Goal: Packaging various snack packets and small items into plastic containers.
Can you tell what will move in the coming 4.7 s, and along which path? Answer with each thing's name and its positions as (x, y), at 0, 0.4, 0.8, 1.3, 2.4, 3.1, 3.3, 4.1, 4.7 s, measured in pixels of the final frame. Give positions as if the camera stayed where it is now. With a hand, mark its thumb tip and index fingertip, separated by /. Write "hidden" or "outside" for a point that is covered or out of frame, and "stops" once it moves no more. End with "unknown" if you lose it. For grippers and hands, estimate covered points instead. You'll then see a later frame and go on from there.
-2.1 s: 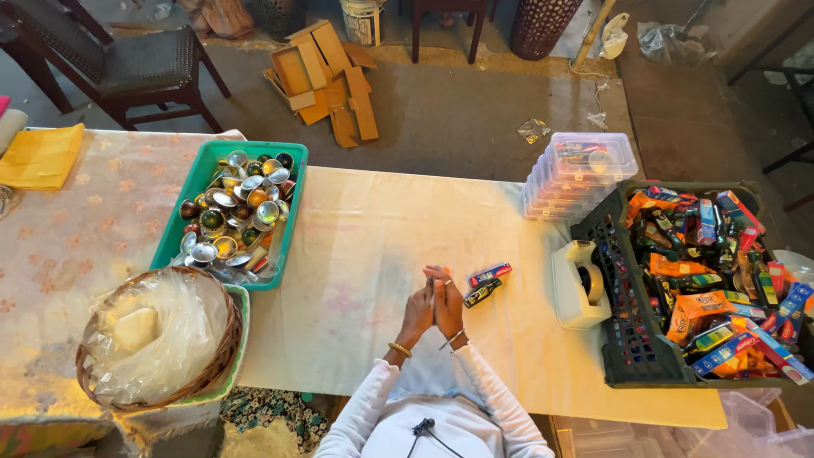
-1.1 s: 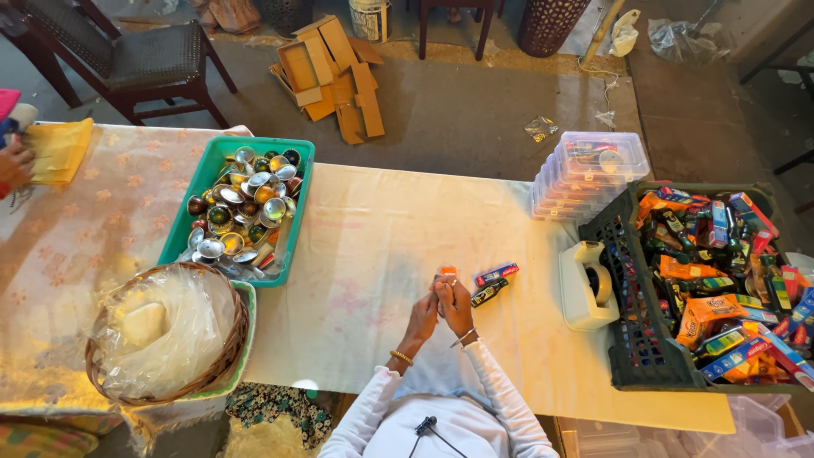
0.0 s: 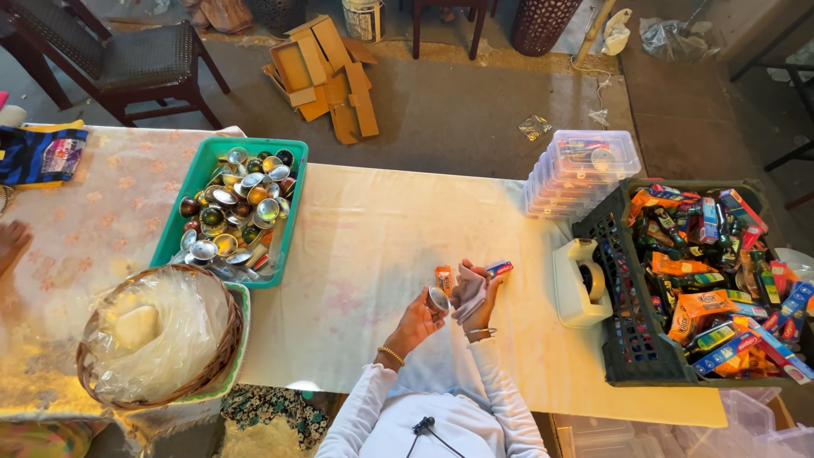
small steel bowl: (438, 300) (440, 298) (444, 296) (447, 293) (436, 300) (431, 285) stops
mauve wiping cloth: (469, 293) (437, 301) (439, 291) (450, 288) (520, 310) (523, 292) stops
left hand: (425, 287)/(443, 296) (426, 288)/(443, 300) (442, 306)/(445, 306) (444, 304)/(447, 290) (438, 308)/(438, 289) (319, 308)/(313, 296) (217, 300)/(204, 291) (185, 305)/(182, 307) (177, 294)/(168, 306)
right hand: (501, 277)/(477, 271) (429, 288)/(433, 278) (430, 302)/(434, 292) (457, 277)/(448, 271) (529, 294)/(544, 291) (449, 311)/(445, 308) (450, 306)/(445, 304) (448, 307)/(443, 305) (447, 311)/(441, 310)

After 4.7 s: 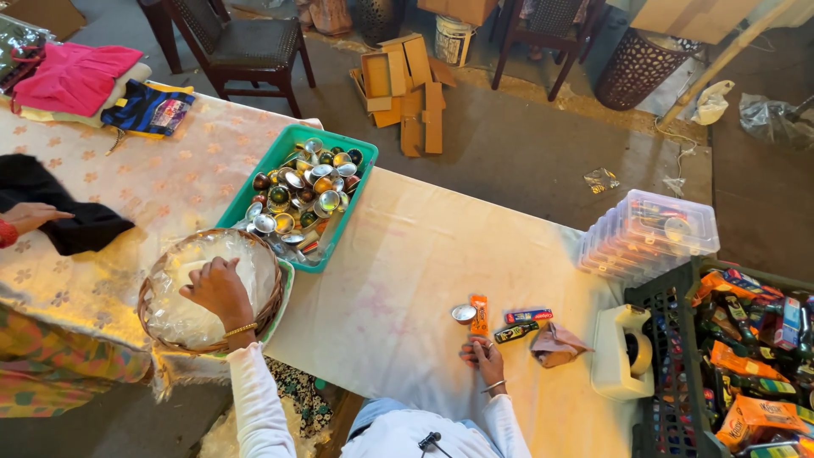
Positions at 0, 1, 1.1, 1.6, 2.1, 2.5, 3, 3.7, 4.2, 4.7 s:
clear plastic pouch: (210, 265) (481, 285) (478, 285) (479, 293) (478, 297) (470, 302) (464, 299) (477, 303) (471, 308) (461, 303)
left hand: (237, 258)/(227, 267) (461, 273)/(463, 276) (458, 278)/(459, 279) (461, 281)/(461, 285) (462, 280)/(459, 277) (452, 283)/(447, 282) (444, 280)/(438, 277) (453, 302)/(460, 295) (453, 298)/(456, 290) (440, 288)/(428, 272)
right hand: (476, 341)/(471, 338) (515, 290)/(495, 282) (509, 297)/(493, 292) (504, 297)/(493, 301) (501, 300)/(494, 301) (497, 304)/(495, 305) (470, 325)/(471, 322) (499, 308)/(507, 302) (499, 312)/(507, 311) (484, 319)/(488, 314)

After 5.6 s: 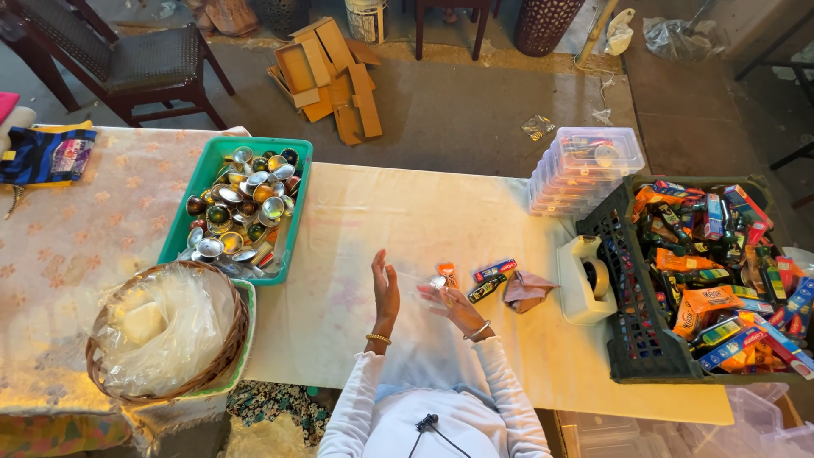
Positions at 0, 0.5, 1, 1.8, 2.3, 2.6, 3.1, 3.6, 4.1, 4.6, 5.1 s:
red and blue toothpaste box: (495, 270) (495, 270) (495, 270) (495, 270) (496, 264) (481, 268) (446, 272) (433, 282) (431, 284) (435, 288) (445, 273)
clear plastic pouch: (422, 290) (426, 294) (421, 289) (396, 283) (384, 287) (386, 288) (382, 285) (377, 282) (389, 277) (395, 271) (390, 275)
left hand: (389, 263)/(383, 250) (399, 265)/(390, 253) (416, 275)/(423, 279) (381, 273)/(396, 268) (369, 276)/(375, 272) (367, 276)/(380, 274) (358, 277)/(374, 271) (354, 276)/(370, 267) (382, 274)/(400, 262) (400, 275)/(408, 273) (393, 269)/(406, 262)
right hand: (440, 289)/(423, 284) (430, 290)/(412, 283) (415, 300)/(413, 286) (419, 297)/(415, 292) (471, 281)/(471, 268) (469, 272)/(467, 265) (469, 278)/(468, 272) (450, 299)/(456, 290) (443, 302)/(444, 296) (447, 297)/(451, 290) (460, 288)/(462, 283)

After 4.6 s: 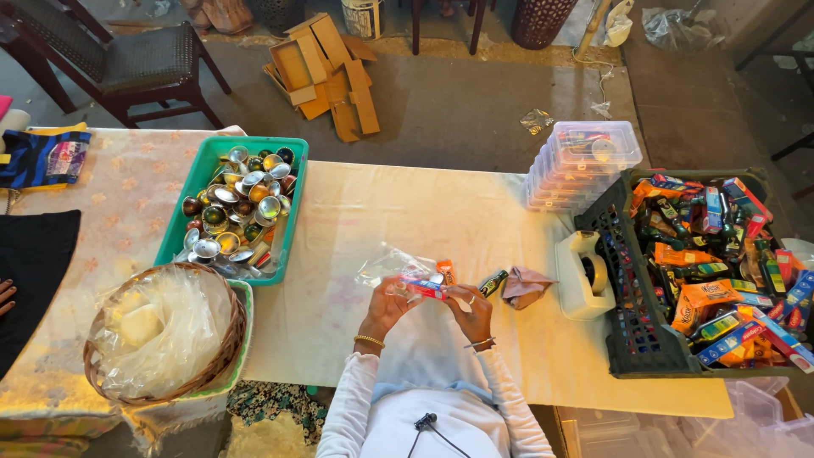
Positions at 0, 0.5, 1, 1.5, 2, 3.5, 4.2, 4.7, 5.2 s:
red and blue toothpaste box: (429, 289) (438, 274) (439, 272) (436, 275) (437, 273) (401, 256) (380, 252) (394, 255) (408, 265)
clear plastic pouch: (392, 271) (386, 275) (388, 279) (407, 273) (417, 280) (410, 262) (389, 259) (412, 262) (416, 271)
left hand: (396, 275)/(405, 273) (389, 269)/(403, 262) (388, 271)/(397, 272) (410, 282)/(421, 282) (419, 296)/(431, 291) (389, 272)/(389, 263) (376, 273)/(376, 262) (386, 271)/(385, 267) (390, 275)/(395, 274)
right hand: (443, 296)/(446, 290) (455, 287)/(457, 283) (460, 287)/(465, 286) (456, 288)/(458, 284) (457, 289)/(458, 278) (423, 304)/(416, 306) (426, 305)/(420, 308) (472, 299)/(480, 298) (482, 271)/(494, 268)

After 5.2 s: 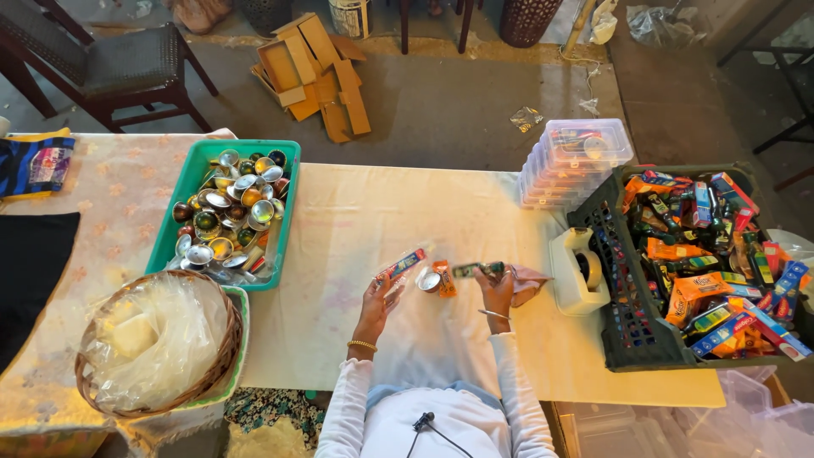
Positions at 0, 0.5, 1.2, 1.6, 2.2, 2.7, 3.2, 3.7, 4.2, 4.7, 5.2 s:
red and blue toothpaste box: (403, 265) (410, 267) (414, 271) (414, 268) (385, 258) (386, 255) (392, 259) (400, 261) (407, 266) stops
small dark green bottle: (478, 270) (473, 263) (422, 283) (411, 280) (386, 271) (388, 269) (395, 272) (402, 273) stops
small orange packet: (444, 279) (444, 279) (444, 279) (444, 279) (444, 279) (439, 273) (478, 250) (450, 272) (424, 289) (418, 288) (407, 292)
clear plastic pouch: (411, 270) (420, 279) (421, 286) (420, 285) (391, 268) (397, 266) (402, 268) (410, 274) (414, 279) stops
left hand: (385, 275)/(389, 274) (391, 276)/(395, 273) (403, 281)/(403, 273) (406, 285)/(401, 274) (384, 280)/(382, 272) (396, 285)/(381, 270) (392, 284)/(384, 271) (398, 287)/(391, 276) (400, 290)/(395, 275) (404, 292)/(397, 274) (404, 296)/(395, 271)
right hand: (476, 268)/(489, 265) (472, 265)/(489, 259) (452, 280)/(449, 274) (449, 279)/(445, 279) (431, 301)/(437, 275) (443, 288)/(457, 287) (490, 257)/(501, 256) (474, 260)/(473, 257) (445, 280)/(445, 273) (436, 290)/(434, 284) (434, 298)/(432, 299)

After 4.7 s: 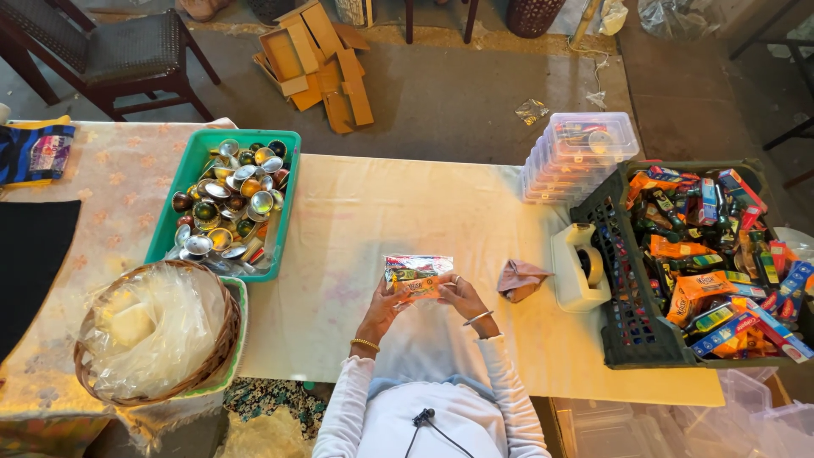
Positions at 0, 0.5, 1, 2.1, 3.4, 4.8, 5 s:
red and blue toothpaste box: (413, 263) (412, 262) (412, 261) (457, 298) (447, 292) (442, 292) (439, 295)
small dark green bottle: (411, 275) (411, 273) (412, 272) (437, 297) (434, 295) (429, 295) (425, 294)
clear plastic pouch: (418, 276) (418, 277) (418, 277) (433, 296) (431, 292) (428, 290) (423, 290)
left hand: (407, 289)/(400, 270) (407, 293)/(398, 268) (401, 283)/(400, 270) (401, 289)/(414, 291) (414, 283)/(416, 278) (408, 285)/(405, 282) (403, 286)/(400, 273)
right hand: (439, 287)/(438, 281) (437, 294)/(434, 296) (436, 295)/(435, 284) (436, 303)/(436, 285) (453, 285)/(454, 271) (447, 288)/(453, 283) (442, 300)/(446, 286)

